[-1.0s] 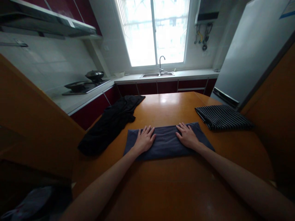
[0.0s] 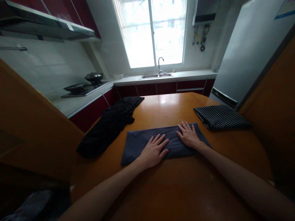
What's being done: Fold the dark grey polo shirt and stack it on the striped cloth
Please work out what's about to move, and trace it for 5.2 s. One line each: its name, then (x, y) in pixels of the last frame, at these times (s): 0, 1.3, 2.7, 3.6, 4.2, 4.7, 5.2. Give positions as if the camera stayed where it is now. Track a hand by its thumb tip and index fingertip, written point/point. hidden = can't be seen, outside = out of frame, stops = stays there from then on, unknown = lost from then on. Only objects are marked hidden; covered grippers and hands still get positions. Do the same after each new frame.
dark grey polo shirt: (171, 141) (172, 141) (149, 139) (150, 137) (150, 141) (155, 139) (172, 142)
right hand: (178, 132)/(179, 125) (195, 134)/(199, 134) (171, 143)/(166, 136) (173, 138)/(170, 133) (171, 139)/(170, 131) (181, 133)/(178, 126) (194, 124)/(192, 120)

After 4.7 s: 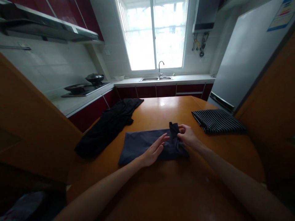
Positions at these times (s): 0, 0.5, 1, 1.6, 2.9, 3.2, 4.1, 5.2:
dark grey polo shirt: (152, 140) (169, 144) (165, 145) (165, 145) (163, 145) (180, 139) (182, 140) (186, 136)
left hand: (163, 146)/(167, 134) (163, 144)/(169, 137) (165, 146)/(167, 137) (135, 136)/(131, 130) (135, 131)/(134, 122) (165, 133)/(162, 121) (163, 155)/(161, 134) (172, 154)/(173, 138)
right hand: (178, 135)/(175, 129) (192, 127)/(190, 123) (184, 130)/(186, 125) (187, 130)/(189, 124) (169, 138)/(166, 137) (165, 139)/(161, 139) (160, 143)/(166, 142) (195, 124)/(191, 120)

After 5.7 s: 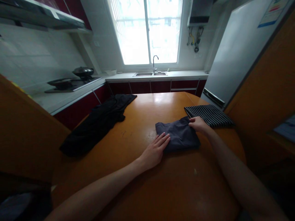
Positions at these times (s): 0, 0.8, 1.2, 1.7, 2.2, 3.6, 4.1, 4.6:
dark grey polo shirt: (178, 134) (175, 133) (157, 139) (169, 134) hidden (175, 138) stops
left hand: (160, 153)/(172, 139) (150, 129)/(152, 124) (136, 123)/(140, 123) (157, 138)/(153, 123) (158, 148)/(172, 135) (171, 131)/(171, 126) (173, 150)/(176, 136) (163, 153)/(176, 144)
right hand: (189, 126)/(186, 124) (171, 118)/(170, 112) (141, 119)/(141, 113) (169, 114)/(168, 111) unknown

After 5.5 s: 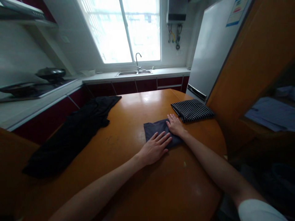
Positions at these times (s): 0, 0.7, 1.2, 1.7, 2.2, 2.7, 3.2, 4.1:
left hand: (169, 151)/(173, 140) (149, 121)/(147, 126) (159, 130)/(159, 124) (166, 142)/(170, 135) (161, 153)/(163, 138) (154, 152)/(163, 145) (162, 139)/(163, 130) (155, 132)/(160, 129)
right hand: (167, 122)/(168, 115) (162, 127)/(164, 119) (162, 127)/(163, 119) (171, 119)/(171, 115) (167, 147)/(158, 139) (174, 148)/(163, 145) (163, 135)/(160, 125) (176, 126)/(178, 127)

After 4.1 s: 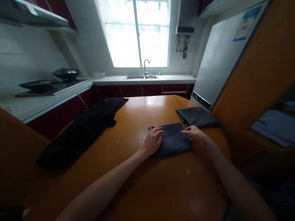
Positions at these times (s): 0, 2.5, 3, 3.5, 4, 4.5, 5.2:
dark grey polo shirt: (171, 138) (203, 104) (200, 112) (197, 116) (193, 118) stops
left hand: (160, 136)/(164, 133) (193, 107)/(188, 105) (192, 116)/(183, 110) (188, 114)/(184, 108) (195, 120)/(191, 115) (184, 121)/(185, 116) (143, 132)/(145, 127)
right hand: (181, 131)/(183, 132) (210, 96)/(209, 98) (204, 107)/(203, 109) (202, 109)/(202, 107) (197, 109)/(200, 106) (191, 112)/(192, 110) (157, 130)/(156, 124)

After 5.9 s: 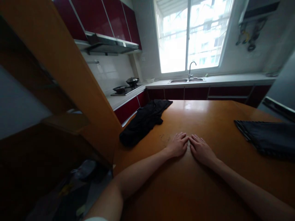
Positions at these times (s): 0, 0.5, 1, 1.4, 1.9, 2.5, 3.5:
black garment: (147, 118) (147, 118) (147, 118) (147, 118) (147, 118) (151, 116) (159, 119)
left hand: (188, 144)/(190, 139) (188, 144)/(191, 139) (188, 145)/(190, 139) (170, 130)/(171, 124) (147, 125)/(149, 120) (163, 125)/(166, 122) (173, 135)/(177, 132)

